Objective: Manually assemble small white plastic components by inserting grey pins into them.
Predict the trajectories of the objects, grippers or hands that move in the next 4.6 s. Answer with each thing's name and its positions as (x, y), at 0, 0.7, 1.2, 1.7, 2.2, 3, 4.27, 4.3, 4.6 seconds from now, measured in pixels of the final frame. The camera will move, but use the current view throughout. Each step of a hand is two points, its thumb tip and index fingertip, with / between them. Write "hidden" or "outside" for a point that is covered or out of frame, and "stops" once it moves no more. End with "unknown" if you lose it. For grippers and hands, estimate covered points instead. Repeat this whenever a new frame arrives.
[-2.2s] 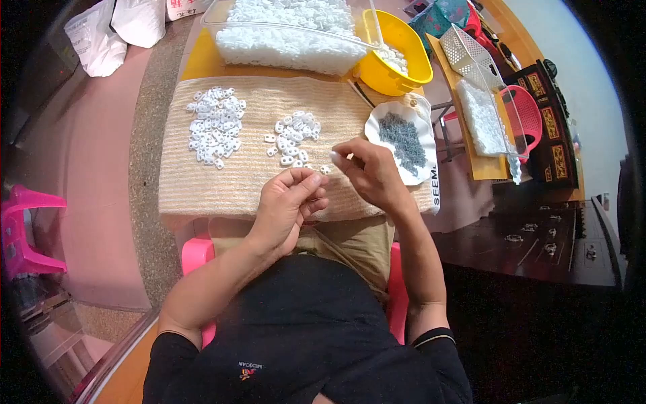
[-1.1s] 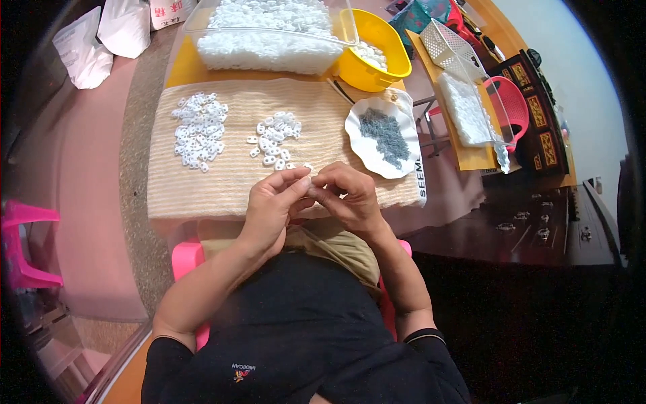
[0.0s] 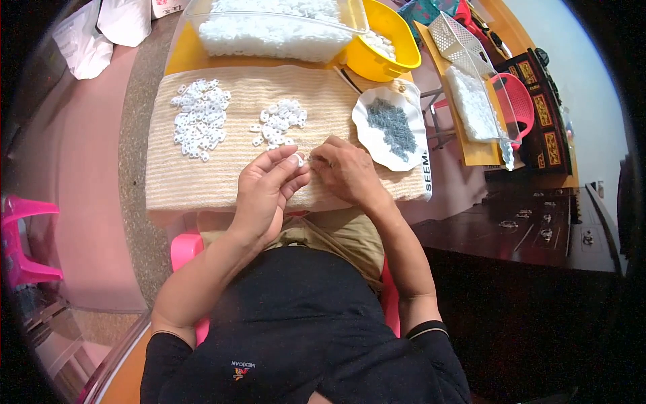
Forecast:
white oval plastic cover with two holes: (299, 160) (314, 162) stops
small white plastic base piece: hidden (331, 165) (325, 177) (325, 180) (325, 182) (327, 187) (337, 192) stops
left hand: (293, 159)/(296, 150) (317, 169)/(315, 152) (324, 183)/(325, 177) (325, 184)/(326, 176) (325, 185)/(328, 176) (324, 186)/(329, 178) (329, 187)/(336, 189) stops
right hand: (318, 162)/(318, 157) (337, 165)/(334, 167) (332, 179)/(329, 180) (383, 139)/(386, 133) (378, 131)/(378, 124) (383, 132)/(385, 123) (345, 187)/(342, 171) stops

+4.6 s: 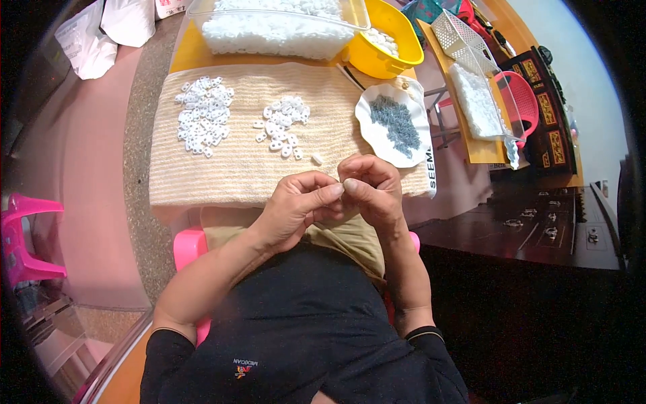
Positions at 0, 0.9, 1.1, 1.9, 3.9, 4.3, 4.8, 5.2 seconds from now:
small white plastic base piece: (341, 186) (337, 180) (335, 180) (330, 173) (328, 178) stops
left hand: (334, 186)/(339, 189) (332, 180)/(338, 182) (331, 179)/(336, 182) (325, 172)/(332, 176) (323, 179)/(324, 174) stops
right hand: (351, 184)/(346, 171) (348, 175)/(338, 176) (344, 177)/(336, 177) (351, 168)/(346, 167) (338, 176)/(333, 176) (339, 178)/(332, 177) (338, 179)/(330, 178) (333, 180)/(329, 183)

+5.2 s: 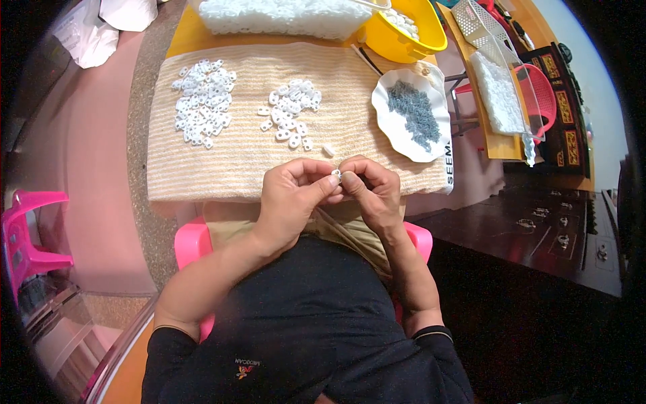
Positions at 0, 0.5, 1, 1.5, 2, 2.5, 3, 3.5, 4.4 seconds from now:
white oval plastic cover with two holes: (329, 149) (329, 149) (329, 149) (329, 149) (329, 149) (329, 146) (340, 149) (339, 156) (346, 154)
small white plastic base piece: (336, 176) (338, 172) (340, 173) (342, 180) (341, 172) (313, 145) (316, 147) (325, 156) (324, 158)
left hand: (334, 176)/(334, 169) (333, 173)/(335, 167) (335, 174)/(336, 168) (336, 177)/(338, 172) (330, 170)/(333, 165) (304, 145)/(307, 138) (308, 147)/(309, 141) (315, 155)/(317, 150) (317, 158)/(317, 153)
right hand: (346, 175)/(341, 177) (352, 172)/(343, 171) (354, 169)/(345, 172) (351, 179)/(351, 180) (354, 172)/(353, 173) (343, 157)/(339, 143) (343, 153)/(336, 135) (342, 163)/(335, 146) (350, 158)/(343, 145)

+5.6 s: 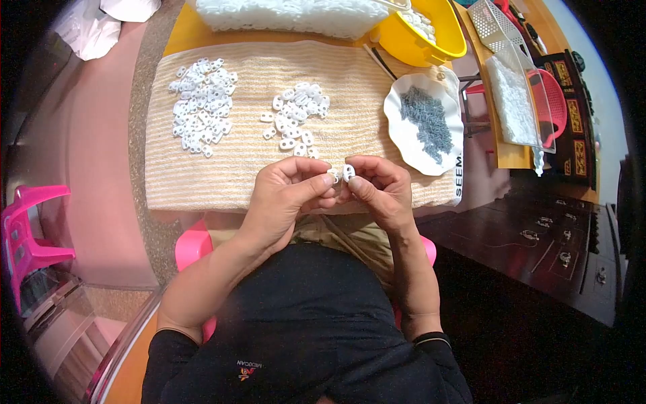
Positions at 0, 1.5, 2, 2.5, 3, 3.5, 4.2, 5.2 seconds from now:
white oval plastic cover with two holes: (348, 173) (347, 172) (347, 172) (344, 175) (343, 178) (350, 184) (354, 201) (354, 200)
small white plastic base piece: (334, 176) (333, 175) (334, 175) (335, 174) (336, 176) (344, 183) (350, 197) (349, 195)
right hand: (352, 180)/(347, 161) (353, 177)/(344, 159) (350, 179)/(345, 160) (348, 182)/(342, 163) (347, 184)/(342, 164) (354, 188)/(348, 168) (357, 206)/(350, 185) (352, 206)/(349, 180)

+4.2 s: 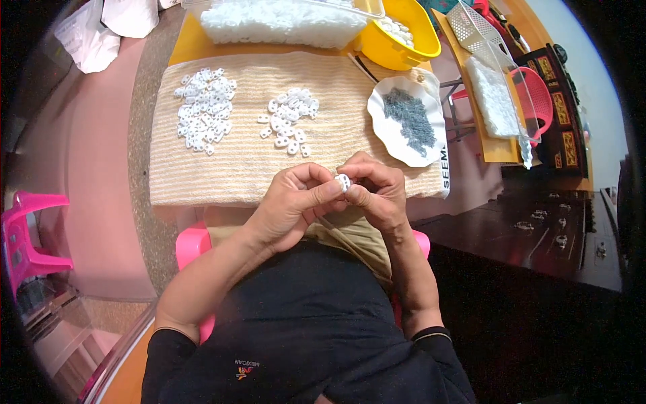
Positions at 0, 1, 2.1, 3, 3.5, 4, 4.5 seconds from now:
white oval plastic cover with two holes: (343, 183) (342, 180) (461, 55) hidden hidden hidden hidden
small white plastic base piece: (340, 184) (339, 181) (461, 56) hidden hidden hidden hidden
small white plastic base piece: (306, 150) (306, 150) (306, 150) (307, 150) (317, 151) (328, 151) (335, 155)
left hand: (336, 184)/(334, 186) (332, 176)/(337, 177) outside outside outside outside outside
right hand: (347, 192)/(340, 174) (343, 192)/(339, 168) (462, 59)/(465, 51) (310, 159)/(312, 149) (319, 153)/(319, 148) (330, 150)/(329, 144) (336, 154)/(336, 146)

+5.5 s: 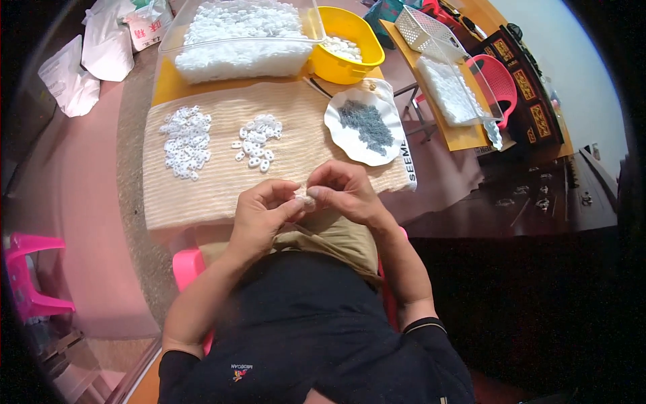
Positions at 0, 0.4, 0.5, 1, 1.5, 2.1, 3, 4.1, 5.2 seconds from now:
small white plastic base piece: (302, 195) (302, 202) (300, 201) (299, 202) (303, 204) (300, 204) hidden hidden (362, 249)
left hand: (299, 201)/(299, 191) (301, 205)/(303, 198) (301, 204)/(302, 199) (300, 206)/(301, 200) (301, 207)/(301, 201) (299, 206)/(299, 200) (303, 206)/(305, 198) (330, 172)/(332, 181) (330, 191)/(330, 194)
right hand: (315, 190)/(314, 184) (376, 146)/(375, 139) (374, 148)/(373, 141) (374, 146)/(370, 143) (378, 145)/(378, 144) (372, 135)/(366, 130) (372, 139)/(370, 133) (351, 177)/(351, 171) (336, 190)/(333, 193)

